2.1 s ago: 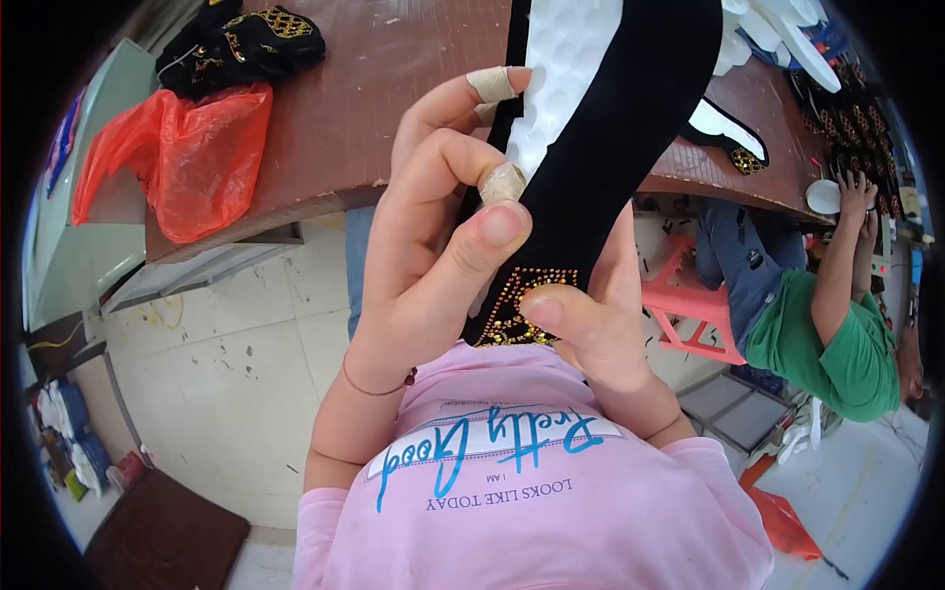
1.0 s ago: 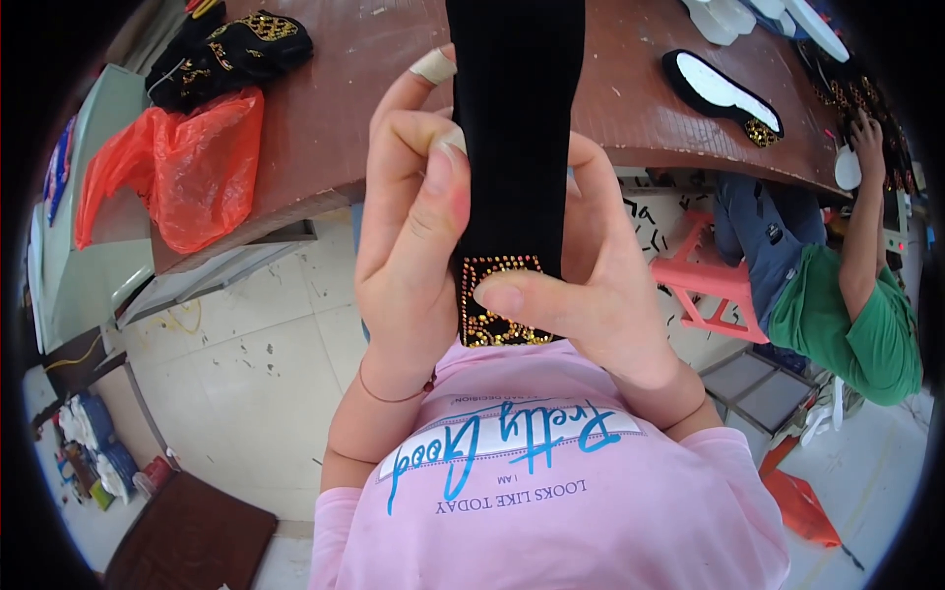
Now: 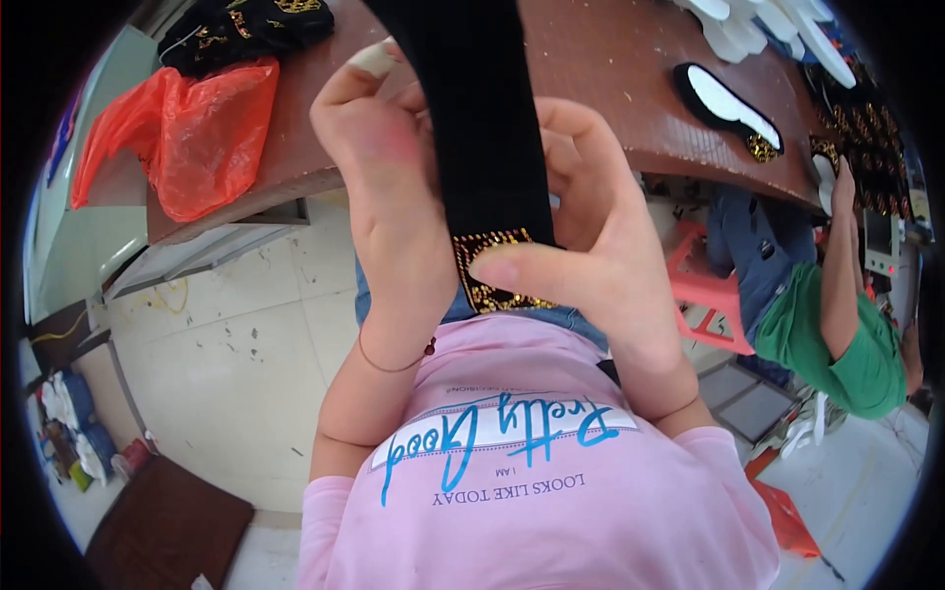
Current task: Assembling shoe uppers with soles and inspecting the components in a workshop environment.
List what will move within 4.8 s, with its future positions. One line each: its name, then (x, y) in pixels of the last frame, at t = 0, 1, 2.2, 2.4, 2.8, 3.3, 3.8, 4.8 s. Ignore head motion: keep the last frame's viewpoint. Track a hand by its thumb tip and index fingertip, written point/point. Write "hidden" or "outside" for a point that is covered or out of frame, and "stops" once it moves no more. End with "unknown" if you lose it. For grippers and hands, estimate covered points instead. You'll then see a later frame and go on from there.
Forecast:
black rhinestone shoe upper with white sole: (484, 125) (498, 135) (503, 134) (510, 135) (514, 143) (475, 137) (523, 96) (558, 104)
left hand: (380, 126)/(427, 68) (392, 97)/(492, 54) (453, 100)/(523, 105) (436, 125)/(517, 140) (435, 123)/(489, 82) (423, 103)/(460, 50) (436, 130)/(457, 60) (459, 165)/(482, 63)
right hand: (486, 282)/(512, 112) (588, 154)/(535, 140) (546, 169)/(527, 155) (546, 169)/(537, 166) (538, 178)/(522, 168) (561, 161)/(536, 132) (555, 187)/(537, 134) (562, 215)/(560, 136)

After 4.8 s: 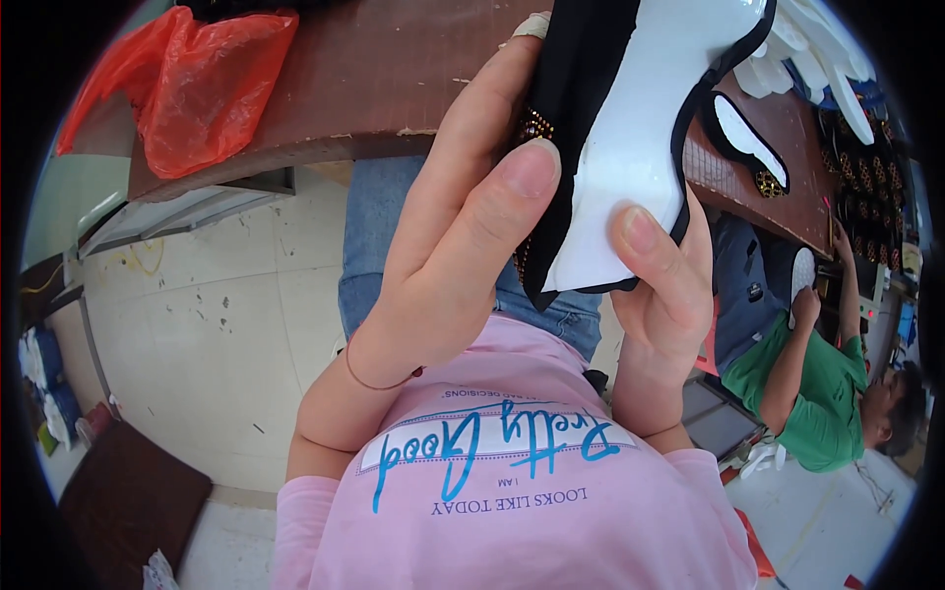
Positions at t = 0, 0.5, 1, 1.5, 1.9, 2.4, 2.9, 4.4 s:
black rhinestone shoe upper with white sole: (628, 103) (643, 113) (652, 116) (640, 128) (641, 123) (647, 189) (654, 28) (646, 180)
left hand: (523, 147)/(550, 40) (585, 216)/(569, 38) (583, 271)/(578, 33) (602, 238)/(595, 51) (615, 191)/(616, 96) (656, 199)/(652, 105) (628, 186)/(620, 88) (625, 223)/(649, 208)
right hand: (609, 222)/(606, 136) (608, 243)/(614, 145) (630, 248)/(622, 144) (683, 217)/(616, 145) (672, 208)/(611, 151) (722, 218)/(641, 126) (684, 261)/(602, 160) (702, 196)/(618, 126)

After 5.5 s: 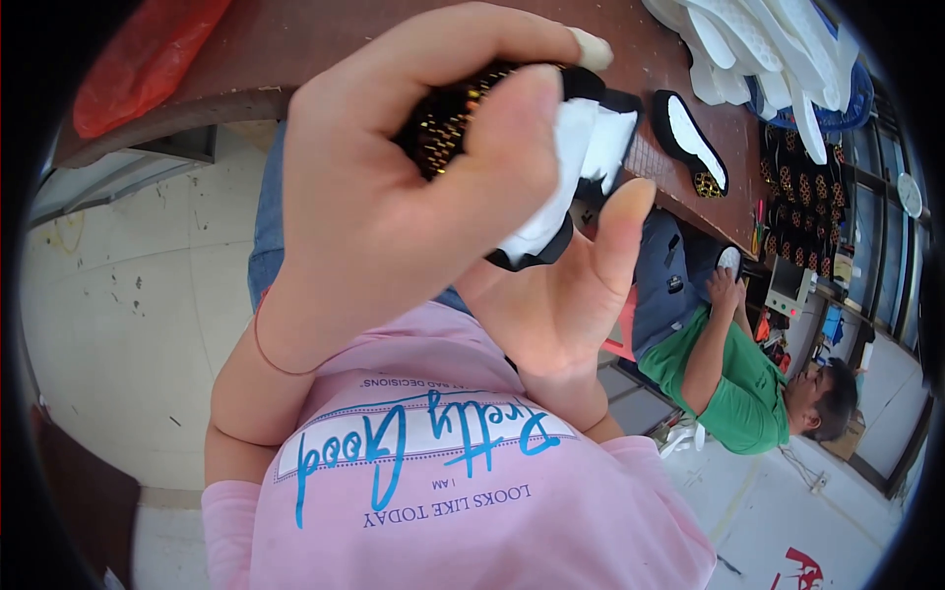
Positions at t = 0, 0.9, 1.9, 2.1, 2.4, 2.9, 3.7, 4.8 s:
black rhinestone shoe upper with white sole: (569, 155) (611, 160) (570, 112) (530, 75) (532, 90) (536, 126) (542, 178) (612, 129)
left hand: (530, 99)/(589, 64) (555, 85)/(603, 21) (610, 187)/(542, 35) (558, 107)/outside (385, 59)/outside (373, 11)/outside (427, 26)/(572, 12) (633, 134)/(625, 14)
right hand: (619, 178)/(537, 116) (644, 180)/(585, 117) (606, 147)/(529, 95) (606, 138)/(523, 81) (613, 115)/(512, 57) (551, 172)/(422, 140) (537, 250)/(547, 124) (602, 199)/(556, 129)

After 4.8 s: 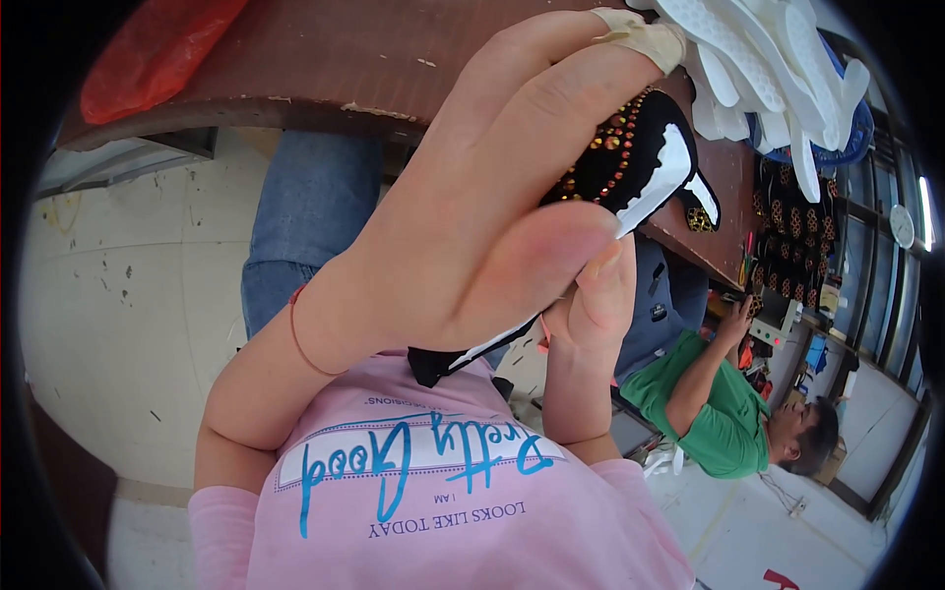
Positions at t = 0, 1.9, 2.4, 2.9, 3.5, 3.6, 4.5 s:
black rhinestone shoe upper with white sole: (620, 184) (529, 201) (578, 191) (606, 160) (642, 241) (646, 252) (664, 294)
left hand: (643, 202)/(648, 73) (553, 139)/outside (615, 218)/(619, 14) (624, 253)/(664, 46) (663, 323)/(752, 138) (670, 331)/(747, 155) (638, 368)/(732, 254)
right hand: (603, 248)/(564, 173) (560, 194)/(534, 140) (629, 185)/(552, 144) (719, 195)/(610, 92) (773, 311)/(707, 154) (772, 304)/(711, 165) (771, 372)/(728, 212)

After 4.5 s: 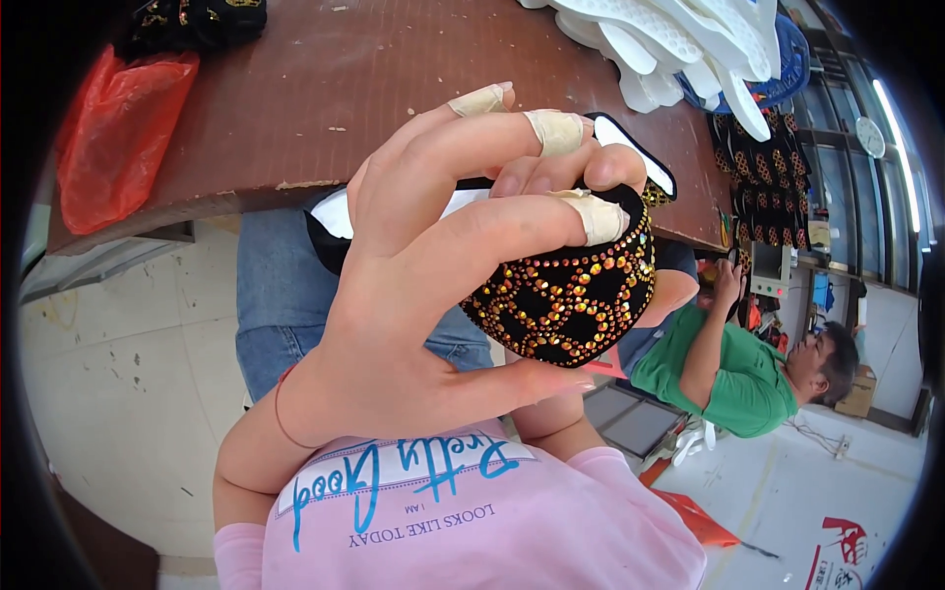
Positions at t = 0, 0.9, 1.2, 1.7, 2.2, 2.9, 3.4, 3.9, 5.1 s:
black rhinestone shoe upper with white sole: (546, 280) (527, 356) (495, 373) (393, 411) (536, 398) (400, 316) (399, 296) (415, 328) (427, 343)
left hand: (553, 356)/(592, 221) (546, 410)/(573, 303) (533, 435)/(545, 340) (453, 526)/(413, 470) (412, 548)/(429, 256) (321, 379)/(368, 176) (416, 355)/(385, 181) (406, 368)/(405, 240) (424, 391)/(413, 264)
right hand: (707, 326)/(595, 180) (604, 424)/(572, 237) (574, 469)/(558, 266) (504, 556)/(492, 410) (460, 565)/(543, 486) (437, 324)/(421, 139) (418, 337)/(435, 191) (415, 376)/(446, 196) (416, 383)/(435, 209)

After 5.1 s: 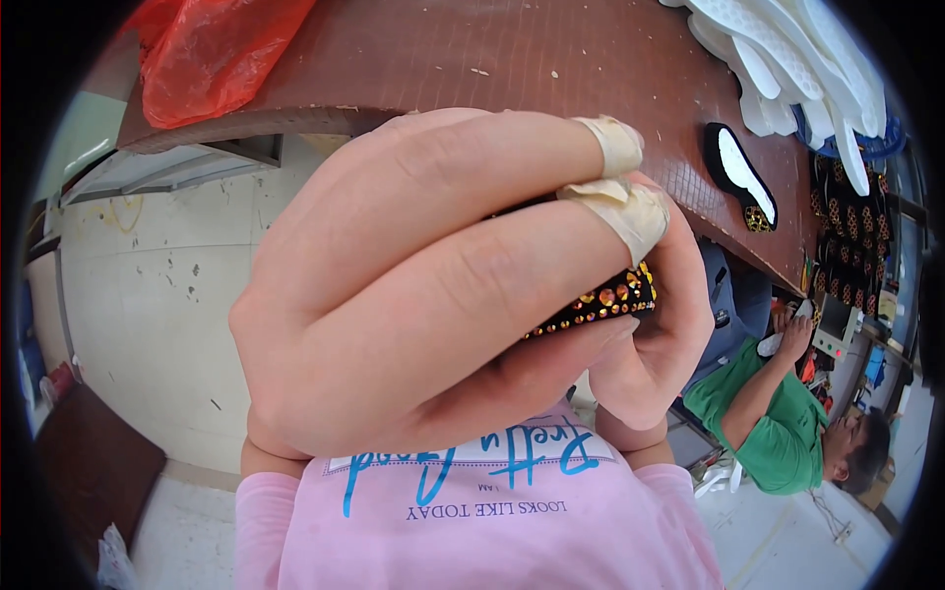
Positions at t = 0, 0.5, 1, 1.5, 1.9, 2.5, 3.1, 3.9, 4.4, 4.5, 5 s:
black rhinestone shoe upper with white sole: (598, 302) (564, 287) (605, 303) (599, 285) (607, 284) (614, 313) (635, 231) (664, 238) (680, 191) (677, 180) (695, 201)
left hand: (604, 351)/(632, 211) (617, 362)/(628, 193) (659, 392)/(667, 226) (645, 356)/(658, 219) (638, 326)/(688, 191) (628, 310)/(698, 212) (636, 284)/(673, 145) (651, 266)/(715, 139) (644, 237)/(699, 91) (644, 225)/(690, 90) (630, 271)/(647, 176)
right hand: (557, 344)/(610, 169) (547, 313)/(577, 149) (560, 360)/(585, 171) (575, 331)/(580, 165) (595, 336)/(619, 155) (632, 316)/(633, 173) (636, 266)/(640, 157) (670, 263)/(645, 153) (715, 241)/(656, 147) (722, 219)/(654, 133) (805, 226)/(751, 132)

